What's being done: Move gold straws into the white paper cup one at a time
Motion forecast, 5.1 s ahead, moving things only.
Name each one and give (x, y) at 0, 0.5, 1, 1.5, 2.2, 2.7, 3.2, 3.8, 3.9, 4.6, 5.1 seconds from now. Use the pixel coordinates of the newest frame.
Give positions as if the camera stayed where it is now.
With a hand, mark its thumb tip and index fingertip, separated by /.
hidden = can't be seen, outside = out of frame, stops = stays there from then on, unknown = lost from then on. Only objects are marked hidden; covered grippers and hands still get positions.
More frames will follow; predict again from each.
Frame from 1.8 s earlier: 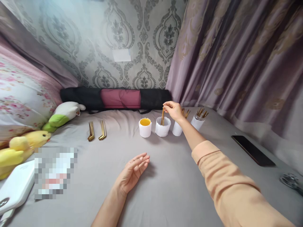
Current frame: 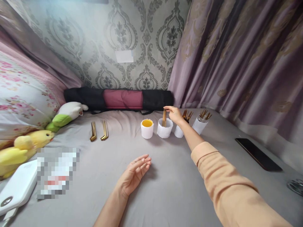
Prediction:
left hand: (145, 161)/(146, 156) (145, 160)/(146, 156) (144, 160)/(147, 155) (144, 160)/(146, 155) (143, 159)/(146, 155) (143, 159)/(145, 154) (143, 159)/(145, 155) (143, 158)/(145, 154) (142, 157)/(143, 153) (132, 146)/(131, 144) (119, 142)/(117, 142)
right hand: (170, 113)/(163, 108) (170, 113)/(163, 107) (170, 113)/(165, 107) (171, 111)/(166, 107) (172, 112)/(170, 110) (175, 120)/(172, 121) (161, 135)/(158, 137) (156, 142)/(153, 145) stops

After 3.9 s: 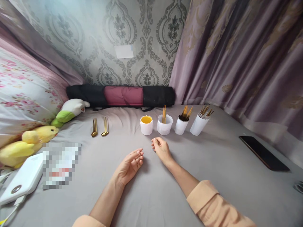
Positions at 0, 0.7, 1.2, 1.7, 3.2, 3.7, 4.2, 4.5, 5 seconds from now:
gold spoon-like straw: hidden hidden hidden hidden (107, 127) (106, 126) (111, 127) (112, 128) (116, 131)
left hand: (140, 153)/(142, 149) (130, 142)/(129, 140) (118, 138)/(117, 137) (106, 135)/(107, 133) (107, 133)/(107, 133) (108, 132)/(108, 132) (112, 130)/(110, 130) (114, 133)/(113, 131) (120, 136)/(120, 134)

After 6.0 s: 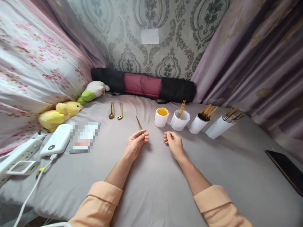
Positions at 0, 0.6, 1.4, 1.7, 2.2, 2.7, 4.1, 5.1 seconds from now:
gold spoon-like straw: (140, 125) (148, 129) (158, 131) (162, 134) (164, 135) (163, 136) (164, 134) (164, 134)
left hand: (146, 135)/(147, 131) (153, 142)/(154, 137) (159, 149)/(162, 145) (161, 151)/(165, 149) (164, 155)/(168, 153) (164, 155)/(167, 154) (159, 156)/(163, 147) (160, 156)/(162, 146)
right hand: (167, 132)/(164, 134) (166, 132)/(164, 133) (166, 132)/(162, 132) (168, 130)/(163, 131) (164, 134)/(164, 131) (162, 136)/(163, 130) (165, 135)/(163, 127) (167, 132)/(167, 123)

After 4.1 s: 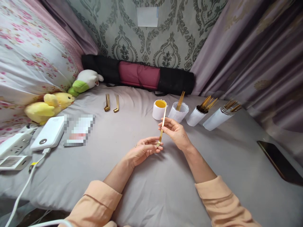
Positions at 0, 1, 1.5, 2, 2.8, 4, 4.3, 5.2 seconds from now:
gold spoon-like straw: (162, 126) (163, 126) (165, 124) (167, 125) (168, 126) (199, 98) (199, 97) (190, 100)
left hand: (158, 148)/(161, 139) (158, 148)/(161, 139) (159, 149)/(161, 140) (159, 150)/(162, 140) (160, 150)/(162, 141) (152, 139)/(155, 135) stops
right hand: (164, 128)/(162, 120) (166, 124)/(166, 115) (172, 115)/(173, 108) (174, 113)/(175, 106) (177, 111)/(176, 109) (222, 81)/(222, 79) (217, 81)/(216, 79) (194, 91)/(193, 88)

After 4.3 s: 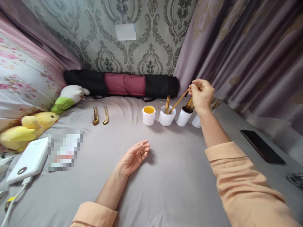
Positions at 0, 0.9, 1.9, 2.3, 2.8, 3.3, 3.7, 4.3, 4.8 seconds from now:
gold spoon-like straw: (180, 100) (174, 103) (171, 105) stops
right hand: (193, 84)/(192, 82) (177, 94)/(176, 92) (173, 97)/(172, 96) (173, 97)/(171, 96) (173, 98)/(170, 95) (176, 98)/(173, 94) (179, 100)/(176, 98) (177, 112)/(174, 111) (159, 127)/(156, 130)

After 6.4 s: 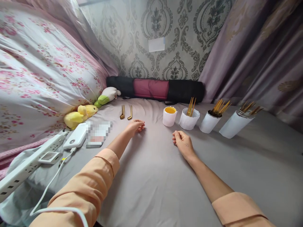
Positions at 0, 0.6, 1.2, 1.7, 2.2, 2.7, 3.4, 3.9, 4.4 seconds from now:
left hand: (145, 123)/(144, 123) (131, 119)/(132, 119) (131, 118)/(130, 117) (131, 118)/(131, 117) (131, 117)/(132, 117) (132, 118)/(132, 117) (132, 118)/(132, 117) (132, 117)/(131, 117) (134, 115)/(133, 115)

